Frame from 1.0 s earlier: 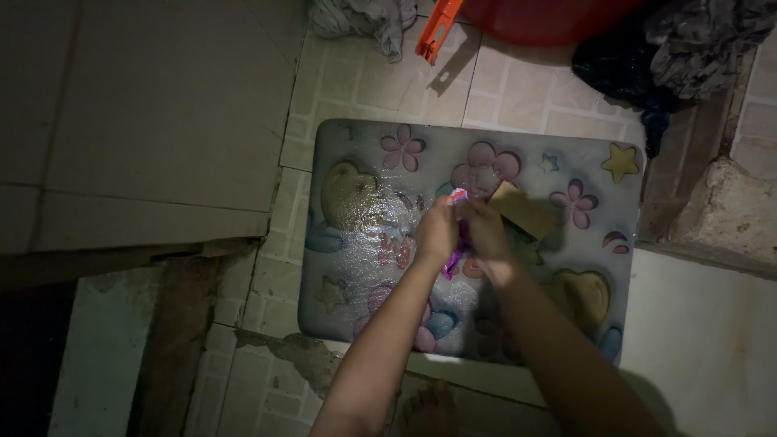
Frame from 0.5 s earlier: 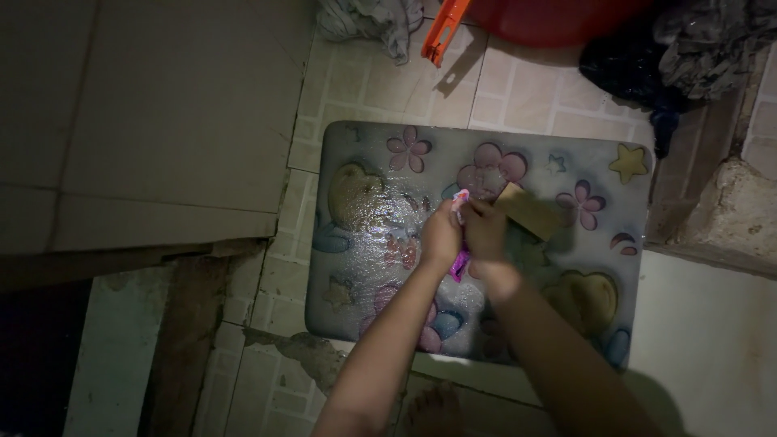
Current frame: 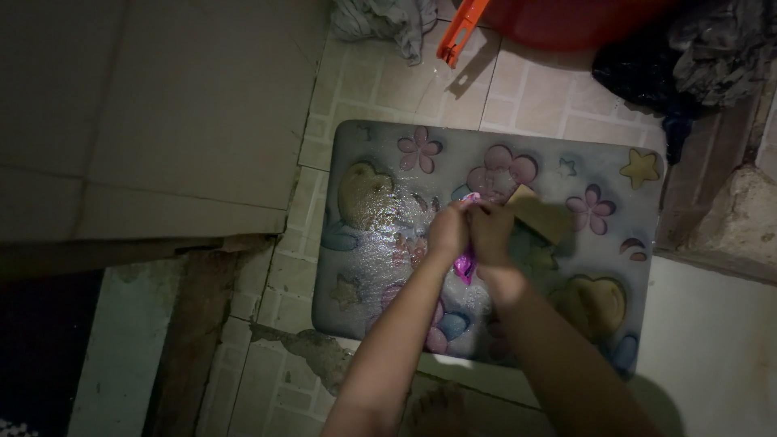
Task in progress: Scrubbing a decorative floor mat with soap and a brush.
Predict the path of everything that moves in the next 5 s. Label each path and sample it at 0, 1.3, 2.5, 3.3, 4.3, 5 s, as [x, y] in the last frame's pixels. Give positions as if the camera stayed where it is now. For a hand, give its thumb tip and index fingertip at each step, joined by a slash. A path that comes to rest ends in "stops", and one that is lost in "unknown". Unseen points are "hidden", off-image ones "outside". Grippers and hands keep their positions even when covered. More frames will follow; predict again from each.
purple soap sachet: [466, 243] [462, 259] [458, 272] [415, 248] [289, 359] [241, 430]
left hand: [465, 211]/[467, 206] [463, 215]/[458, 227] [450, 243]/[451, 241] [391, 232]/[399, 232] [235, 381]/[247, 372] outside
right hand: [473, 205]/[471, 202] [465, 213]/[471, 218] [468, 230]/[473, 236] [417, 247]/[419, 227] [269, 372]/[256, 355] outside

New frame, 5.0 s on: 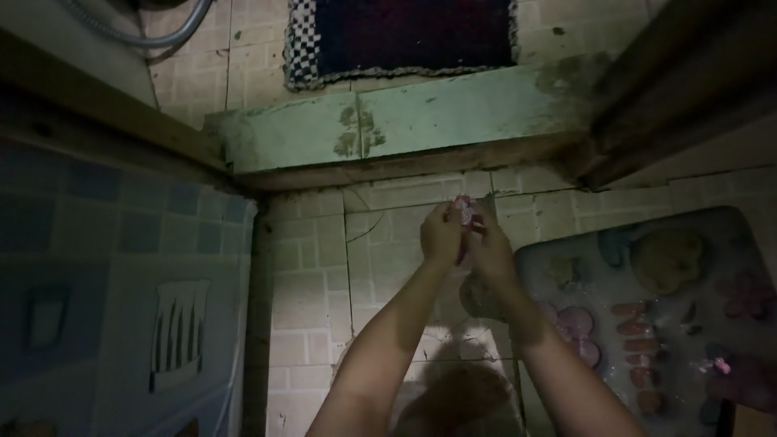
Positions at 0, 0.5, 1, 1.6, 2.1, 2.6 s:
purple soap sachet: [463, 226] [449, 227] [440, 215] [446, 219] stops
wooden scrub brush: [748, 422] [748, 422] [748, 422] [748, 422] [748, 422] [715, 434]
left hand: [457, 204]/[456, 208] [441, 217]/[442, 207] [480, 212]/[468, 188] [577, 230]/[574, 201] [697, 325]/[702, 298] [692, 369]/[712, 345]
right hand: [467, 230]/[471, 204] [456, 230]/[463, 208] [496, 230]/[504, 210] [594, 257]/[608, 233] [701, 332]/[726, 320] outside

